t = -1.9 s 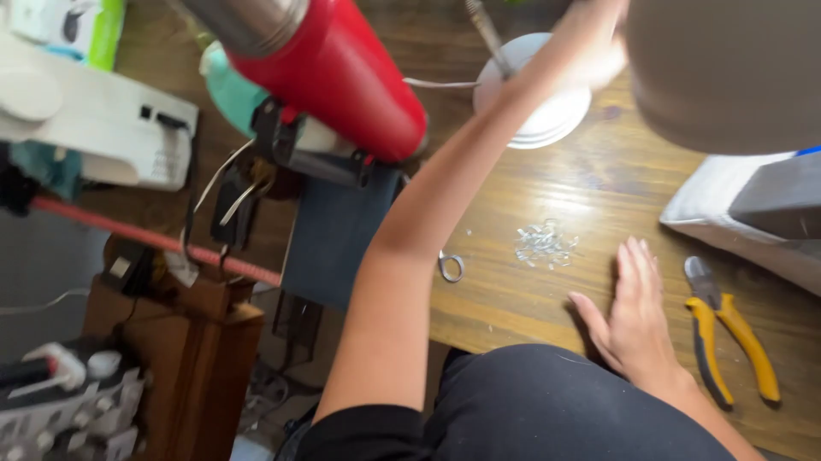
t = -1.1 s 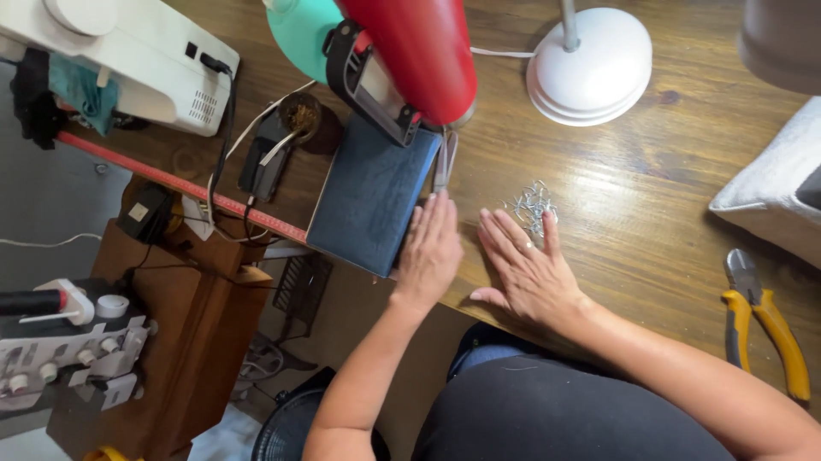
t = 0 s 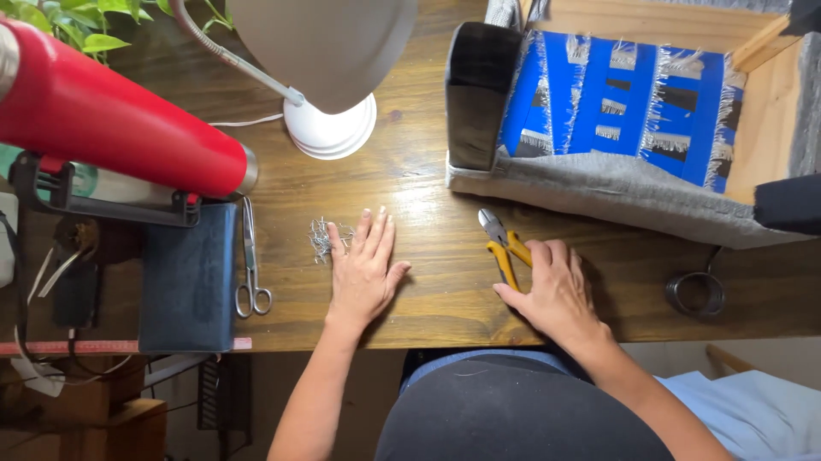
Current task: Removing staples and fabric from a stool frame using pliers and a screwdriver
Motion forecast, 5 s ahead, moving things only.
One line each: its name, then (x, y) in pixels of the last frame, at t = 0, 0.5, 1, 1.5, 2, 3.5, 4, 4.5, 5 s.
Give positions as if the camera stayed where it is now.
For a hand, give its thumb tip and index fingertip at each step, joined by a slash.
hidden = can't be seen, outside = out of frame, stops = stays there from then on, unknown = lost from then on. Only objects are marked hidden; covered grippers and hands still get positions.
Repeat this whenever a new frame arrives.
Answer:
yellow-handled cutting pliers: (508, 252) (543, 275) (595, 263) (728, 272) (605, 83) (789, 327) (776, 269) (775, 254) (778, 259)
upholstered stool with black legs and blue webbing: (635, 113) (635, 113) (636, 113) (631, 122) (630, 113) (608, 93) (578, 115) (535, 148) (526, 156)
left hand: (411, 262)/(396, 220) (472, 203)/(399, 148) (526, 146)/(489, 130) (517, 160)/(494, 170) (500, 155)/(481, 157) (743, 313)/(753, 145) (641, 279)/(641, 217) (452, 234)/(419, 206) (593, 294)/(535, 282)
right hand: (501, 288)/(528, 244) (521, 310)/(553, 312) (611, 301)/(589, 300) (724, 320)/(698, 307) (601, 108)/(591, 108) (759, 349)/(763, 358) (739, 285)/(770, 284) (735, 270)/(769, 266) (723, 261)/(758, 250)

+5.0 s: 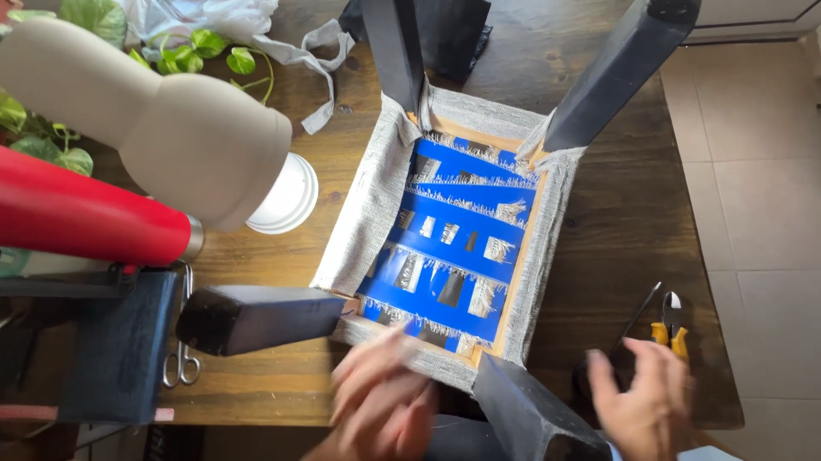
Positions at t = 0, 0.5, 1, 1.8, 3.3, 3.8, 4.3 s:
flat screwdriver with dark round handle: (623, 346) (623, 359) (648, 258) (647, 229) hidden (687, 139) (680, 110)
left hand: (404, 410)/(356, 396) (542, 166)/(529, 170) (572, 226)/(549, 212) (572, 220)/(541, 173) (568, 222)/(551, 170) (565, 221)/(538, 176) (568, 221)/(540, 178)
right hand: (611, 352)/(640, 343) (623, 375)/(616, 358) (646, 273)/(642, 250) (647, 232)/(636, 222) (639, 134)/(638, 144) (658, 150)/(714, 133) (736, 115)/(667, 110)

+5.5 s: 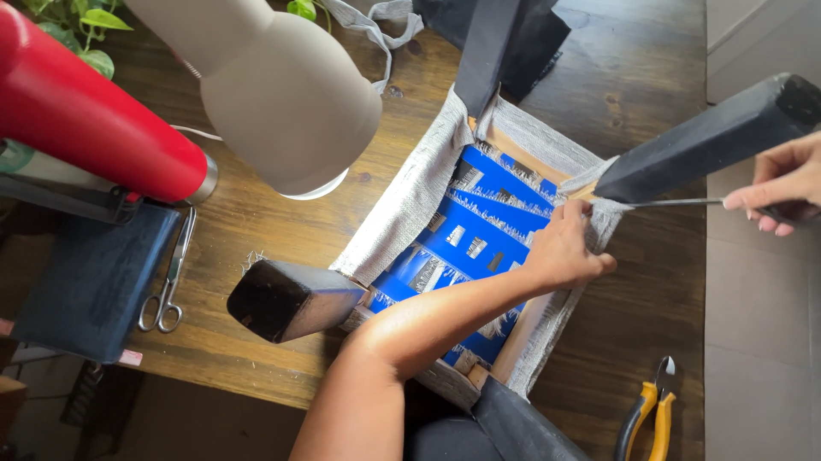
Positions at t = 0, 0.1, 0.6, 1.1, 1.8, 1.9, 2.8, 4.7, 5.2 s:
flat screwdriver with dark round handle: (731, 202) (731, 202) (709, 219) (701, 217) (628, 140) (641, 148) (651, 145) hidden (712, 254)
left hand: (611, 263)/(589, 213) (611, 262)/(587, 214) (580, 202)/(581, 208) (589, 199)/(578, 213) (586, 203)/(585, 209) (585, 205)/(583, 209) (578, 205)/(577, 213) (581, 221)/(587, 211) (584, 228)/(581, 210)
right hand: (722, 202)/(758, 201) (717, 202)/(761, 197) (695, 226)/(755, 225) (706, 200)/(755, 224) (652, 125)/(640, 134) (646, 126)/(647, 124) (624, 132)/(626, 129) unknown

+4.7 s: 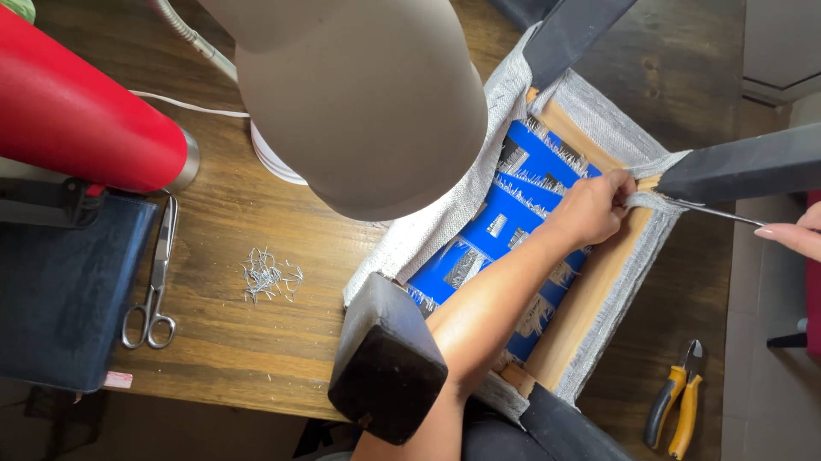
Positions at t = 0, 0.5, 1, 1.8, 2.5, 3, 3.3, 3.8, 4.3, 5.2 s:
yellow-handled cutting pliers: (680, 393) (680, 393) (680, 393) (680, 393) (680, 393) (680, 393) (680, 393) (680, 393) (690, 397) (720, 218)
flat screwdriver with dark round handle: hidden (752, 242) (761, 227) (616, 268) (749, 259) (716, 347) (662, 339) (628, 354) stops
left hand: (625, 209)/(632, 197) (631, 217)/(628, 197) (637, 212)/(627, 201) (620, 200)/(629, 198) (640, 195)/(628, 204) (641, 211)/(651, 196) (633, 216)/(649, 203) (635, 215)/(645, 210) (636, 208)/(641, 193) (645, 207)/(645, 200)

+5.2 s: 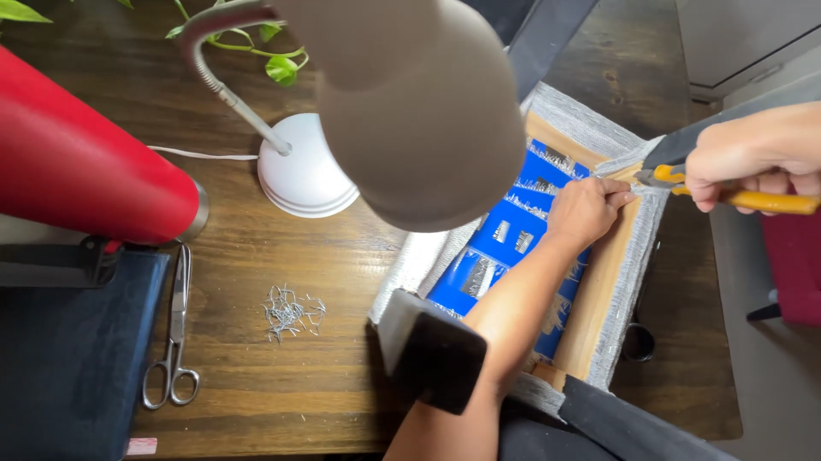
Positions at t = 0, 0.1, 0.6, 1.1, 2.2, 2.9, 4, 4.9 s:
yellow-handled cutting pliers: (706, 188) (687, 183) (647, 174) (707, 212) (627, 228) (627, 218) (623, 207) (656, 220)
left hand: (633, 192)/(630, 186) (630, 191)/(631, 184) (636, 191)/(637, 189) (633, 185)/(631, 193) (609, 199)/(611, 202) (620, 190)/(620, 198) (629, 182)/(631, 191) (637, 203)/(636, 195)
right hand: (710, 204)/(735, 204) (698, 198)/(717, 202) (668, 182)/(684, 202) (713, 223)/(724, 244) (652, 219)/(633, 223) (645, 221)/(632, 214) (626, 210)/(617, 205) (660, 217)/(627, 217)

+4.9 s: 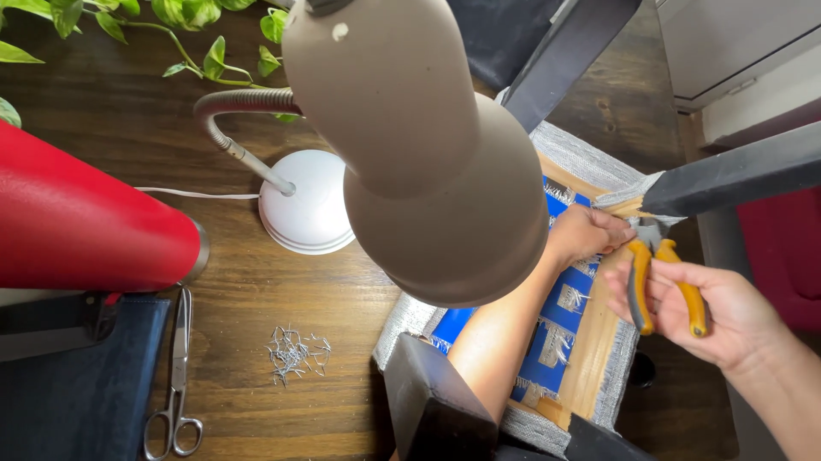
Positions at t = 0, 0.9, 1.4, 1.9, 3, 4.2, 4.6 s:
yellow-handled cutting pliers: (658, 269) (675, 285) (650, 265) (611, 257) (599, 275) (608, 276) (607, 336)
left hand: (633, 236)/(631, 227) (612, 240)/(621, 247) (614, 231)/(609, 244) (628, 232)/(631, 240) (642, 274)/(619, 270) (674, 276)/(627, 271) (668, 314)/(627, 308)
right hand: (658, 257)/(625, 254) (684, 286)/(679, 296) (655, 267)/(641, 267) (629, 248)/(619, 253) (594, 255)/(582, 268) (605, 264)/(588, 271) (603, 309)/(582, 312)

